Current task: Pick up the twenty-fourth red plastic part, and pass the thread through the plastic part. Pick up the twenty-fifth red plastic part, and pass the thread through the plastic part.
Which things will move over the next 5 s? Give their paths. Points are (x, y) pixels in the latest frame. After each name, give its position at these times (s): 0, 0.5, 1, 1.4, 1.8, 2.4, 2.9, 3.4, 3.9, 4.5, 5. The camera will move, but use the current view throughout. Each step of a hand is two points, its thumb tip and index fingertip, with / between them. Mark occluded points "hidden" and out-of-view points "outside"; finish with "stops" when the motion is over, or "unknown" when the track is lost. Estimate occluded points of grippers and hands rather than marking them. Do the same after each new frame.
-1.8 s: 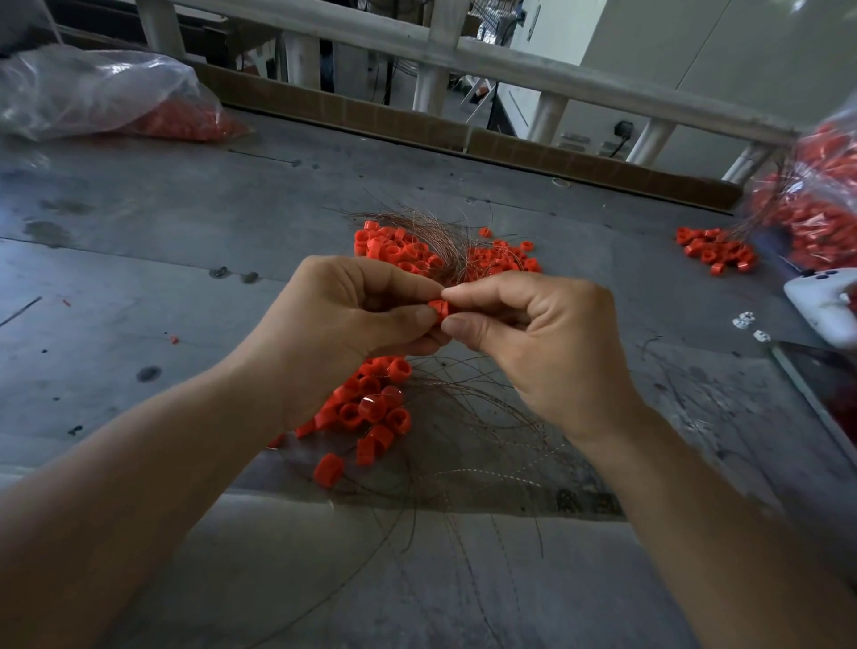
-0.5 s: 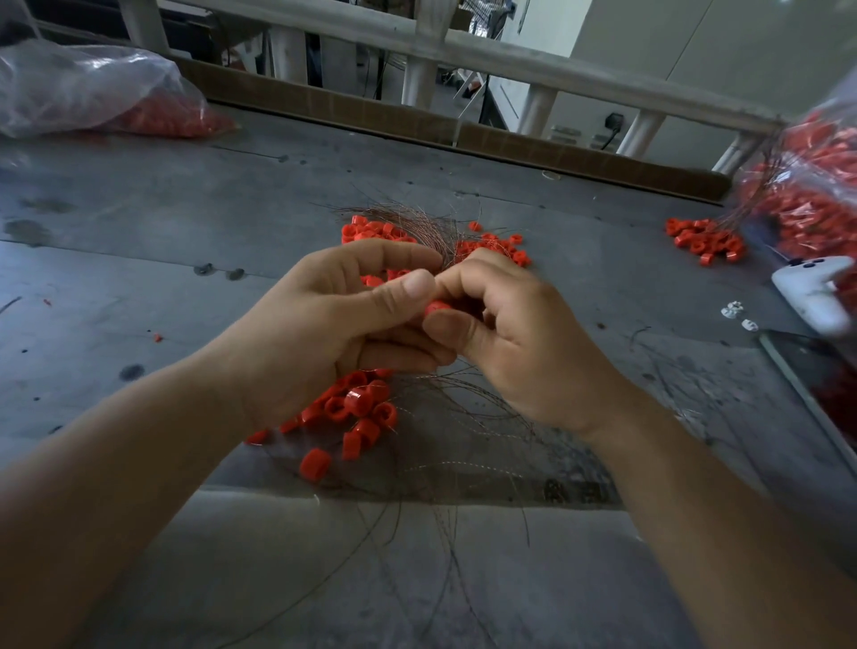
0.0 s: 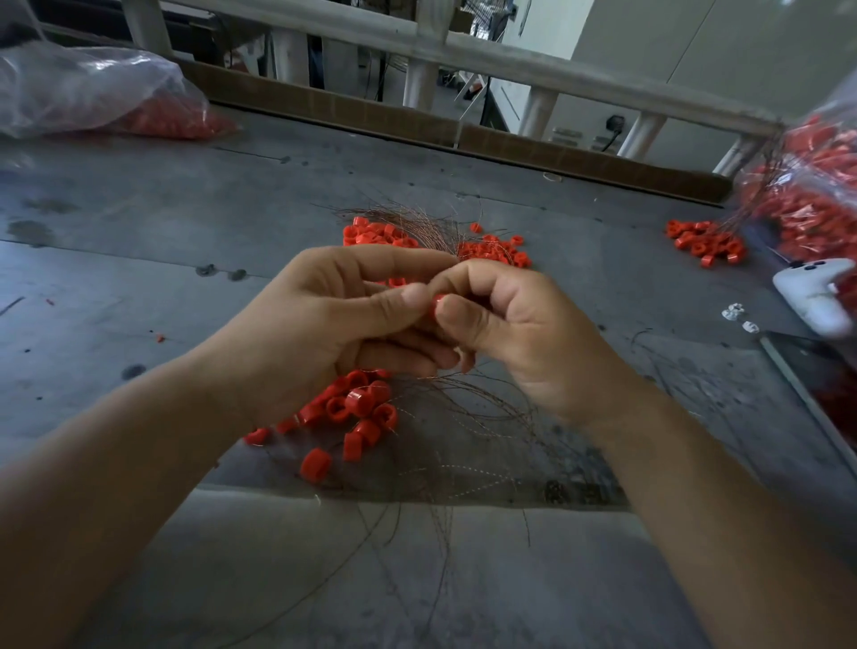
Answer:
red plastic cap: (438, 304) (438, 297) (441, 310) (440, 320) (422, 298) (391, 257) (369, 327) (355, 371) stops
thin twisted wire thread: hidden hidden hidden hidden hidden (428, 312) (436, 316) (424, 345) (436, 351) hidden hidden
left hand: (448, 307)/(479, 271) (428, 322)/(469, 301) (427, 330)/(460, 308) (470, 341)/(468, 258) (469, 319)/(471, 252) (387, 242)/(431, 250) (378, 292)/(383, 279) (369, 295)/(362, 303) (376, 294)/(386, 271) (347, 287)/(367, 264) (384, 276)/(388, 264)
right hand: (427, 308)/(417, 311) (421, 307)/(430, 257) (421, 325)/(428, 276) (412, 329)/(425, 334) (406, 326)/(416, 337) (434, 312)/(416, 314) (454, 305)/(461, 321) (438, 346)/(455, 361) (511, 242)/(512, 273) (528, 241)/(527, 265) (436, 299)/(422, 287)

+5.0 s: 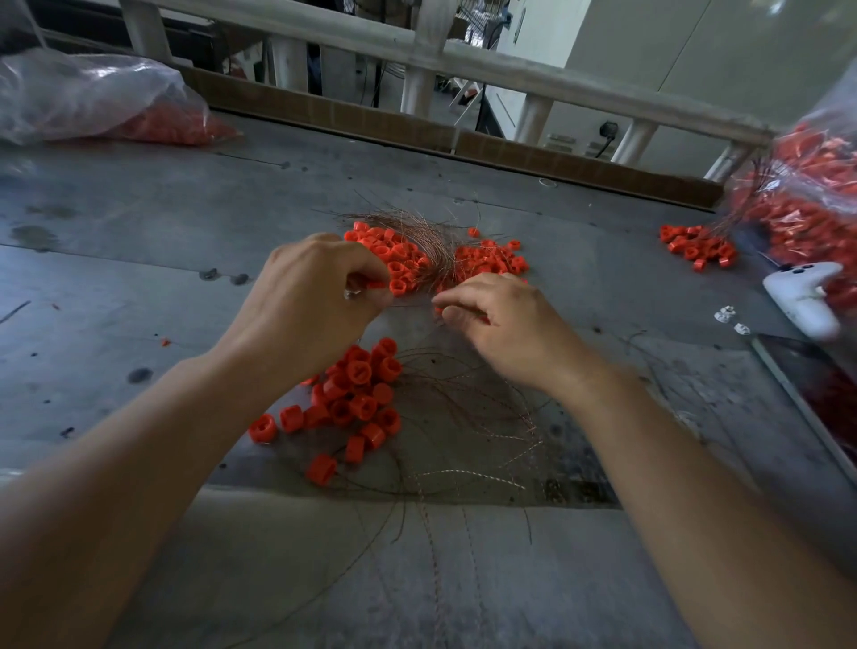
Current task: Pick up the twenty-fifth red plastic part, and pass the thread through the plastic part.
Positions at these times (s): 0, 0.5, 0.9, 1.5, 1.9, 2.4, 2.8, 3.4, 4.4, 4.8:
red plastic cap: (374, 284) (385, 289) (385, 292) (390, 296) (392, 298) (392, 300) (393, 299) (393, 294) (415, 299) (417, 304)
thin twisted wire thread: hidden hidden hidden hidden hidden hidden hidden (592, 194) (457, 291) (448, 309)
left hand: (388, 283)/(392, 271) (399, 288)/(400, 276) (402, 291)/(405, 280) (403, 295)/(409, 285) (406, 299)/(408, 289) (406, 301)/(410, 288) (408, 303)/(411, 290) (401, 296)/(409, 281) (436, 304)/(453, 275) (434, 314)/(439, 304)
right hand: (439, 304)/(425, 293) (451, 300)/(439, 284) (441, 298)/(436, 245) (463, 291)/(461, 270) (491, 293)/(463, 266) (478, 290)/(458, 249) (451, 300)/(438, 245) (597, 192)/(613, 168) (445, 297)/(460, 283) (439, 312)/(460, 306)

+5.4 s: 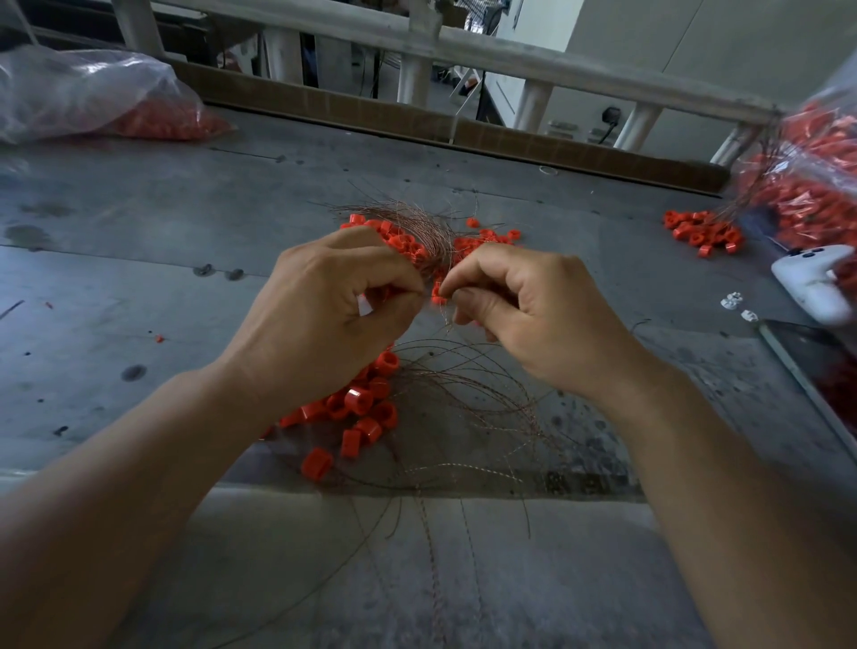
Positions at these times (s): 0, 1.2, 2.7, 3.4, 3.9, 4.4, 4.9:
red plastic cap: hidden (413, 278) (432, 278) (436, 280) (423, 271) stops
small red plastic insert: (522, 304) (522, 304) (522, 304) (522, 304) (522, 304) (519, 303) (513, 257)
thin twisted wire thread: (439, 302) (451, 274) (456, 286) (451, 319) stops
left hand: (413, 291)/(423, 300) (432, 303)/(438, 263) (415, 305)/(462, 255) (427, 307)/(459, 277) (409, 297)/(444, 273) stops
right hand: (445, 293)/(429, 294) (461, 269)/(458, 271) (455, 279)/(454, 292) (427, 301)/(428, 308) (518, 277)/(512, 280) (517, 298)/(517, 293) (505, 267)/(509, 246)

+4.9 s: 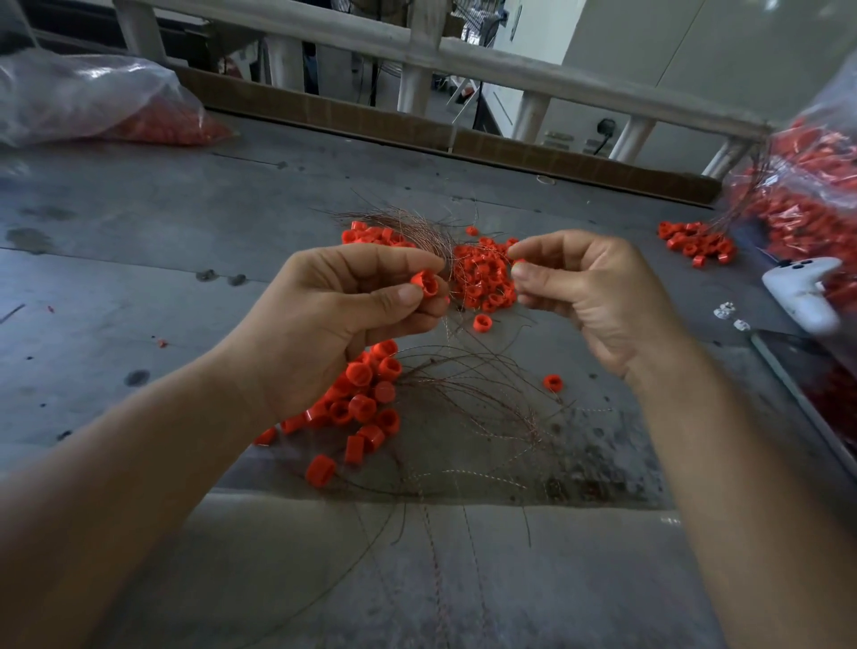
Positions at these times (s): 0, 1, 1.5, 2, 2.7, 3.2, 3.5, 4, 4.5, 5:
red plastic cap: (424, 284) (424, 295) (425, 299) (426, 304) (430, 310) (433, 316) (441, 317) (436, 327) hidden hidden
small red plastic insert: (513, 265) (435, 294) (433, 297) (434, 302) (436, 308) (439, 311) hidden hidden hidden hidden
thin twisted wire thread: (450, 328) (449, 336) hidden hidden hidden hidden hidden hidden hidden (443, 302)
left hand: (413, 305)/(451, 280) (422, 314)/(445, 291) (427, 317)/(448, 289) (430, 320)/(447, 293) (429, 330)/(458, 313) (433, 343)/(447, 304) (453, 327)/(451, 286) (467, 344)/(463, 255) (452, 341)/(446, 263) (382, 262)/(398, 249)
right hand: (504, 275)/(508, 254) (425, 308)/(426, 257) (429, 306)/(428, 261) (431, 313)/(428, 277) (422, 317)/(426, 288) (419, 327)/(413, 279) (408, 326)/(403, 319) (419, 330)/(408, 332) (389, 353)/(395, 290) (439, 293)/(445, 297)

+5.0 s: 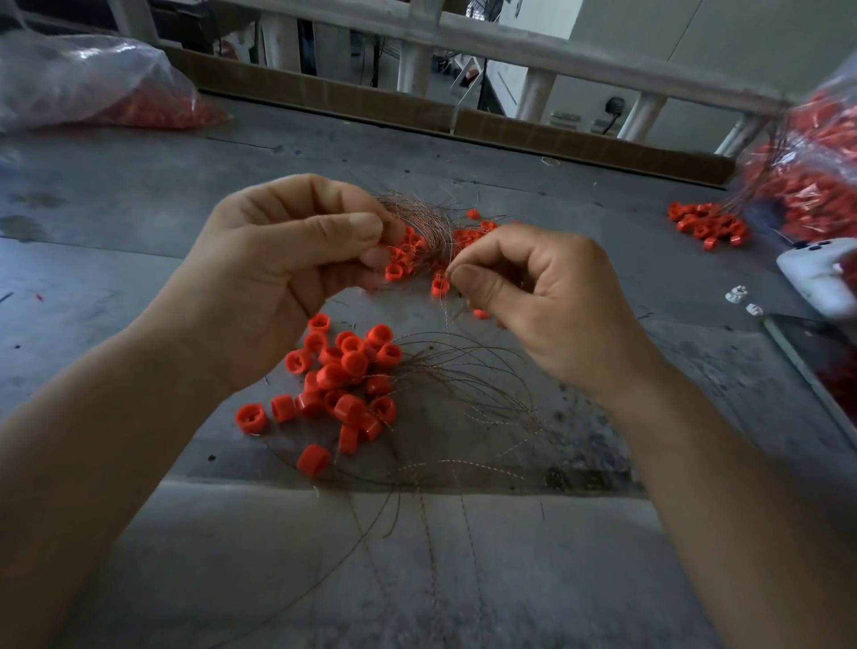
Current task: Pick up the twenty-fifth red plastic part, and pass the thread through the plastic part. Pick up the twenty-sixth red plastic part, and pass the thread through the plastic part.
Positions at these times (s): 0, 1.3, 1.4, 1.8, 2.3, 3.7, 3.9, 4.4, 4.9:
red plastic cap: hidden hidden hidden (373, 274) (379, 275) (423, 281) (441, 300) (416, 265) (428, 287)
thin twisted wire thread: (439, 284) (428, 330) hidden hidden hidden hidden hidden hidden hidden
thin twisted wire thread: hidden hidden hidden hidden hidden (488, 222) (474, 227) (461, 260) (451, 282)
left hand: (374, 242)/(389, 227) (347, 278)/(377, 269) (353, 272)/(373, 267) (355, 269)/(376, 257) (370, 281)/(396, 264) (448, 303)/(448, 276) (466, 330)/(475, 293) (432, 287)/(446, 258) (439, 307)/(451, 274)
right hand: (436, 276)/(442, 279) (422, 288)/(410, 283) (452, 244)/(444, 241) (499, 221)/(496, 224) (480, 274)/(465, 261) (503, 205)/(510, 190) (477, 217)/(485, 186) (495, 231)/(488, 227) (467, 253)/(449, 251)

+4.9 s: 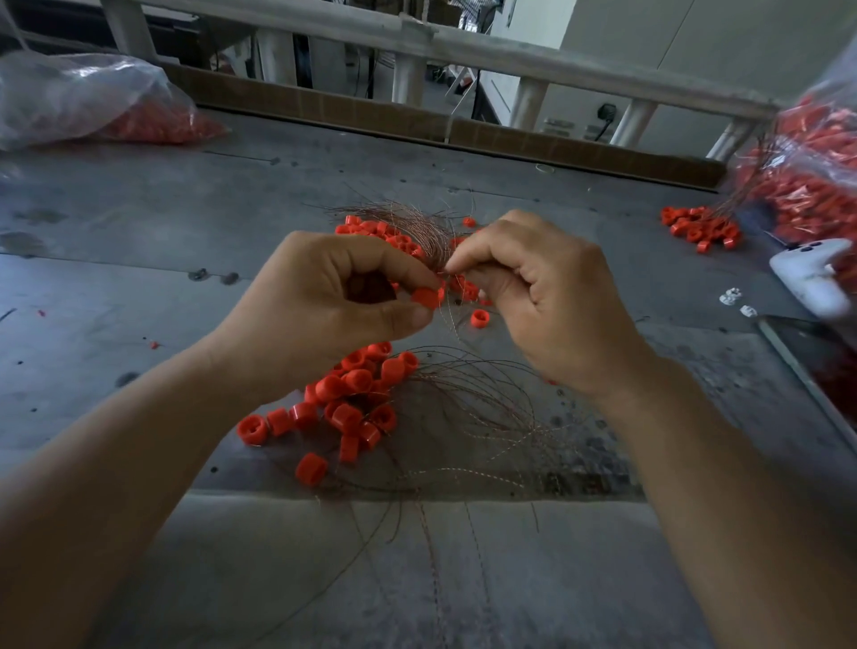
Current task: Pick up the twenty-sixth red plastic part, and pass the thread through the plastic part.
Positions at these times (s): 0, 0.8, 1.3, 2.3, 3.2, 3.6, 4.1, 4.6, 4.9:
red plastic cap: (426, 298) (400, 260) (414, 268) (406, 277) (415, 261) (419, 259) (418, 263) (423, 276) (413, 259)
thin twisted wire thread: (449, 292) (453, 263) (452, 266) (443, 276) (445, 275) (446, 272) (450, 278) (446, 303) (447, 311)
left hand: (437, 318)/(448, 285) (399, 275)/(421, 259) (398, 299)/(431, 269) (422, 323)/(435, 265) (415, 298)/(434, 252) (401, 280)/(431, 241) (400, 289)/(438, 255) (406, 300)/(443, 271) (395, 283)/(428, 252)
right hand: (464, 263)/(446, 261) (488, 227)/(503, 249) (472, 235)/(479, 261) (451, 253)/(456, 276) (444, 262)/(452, 286) (454, 257)/(460, 283) (465, 268)/(463, 287) (426, 300)/(429, 311) (516, 229)/(516, 258)

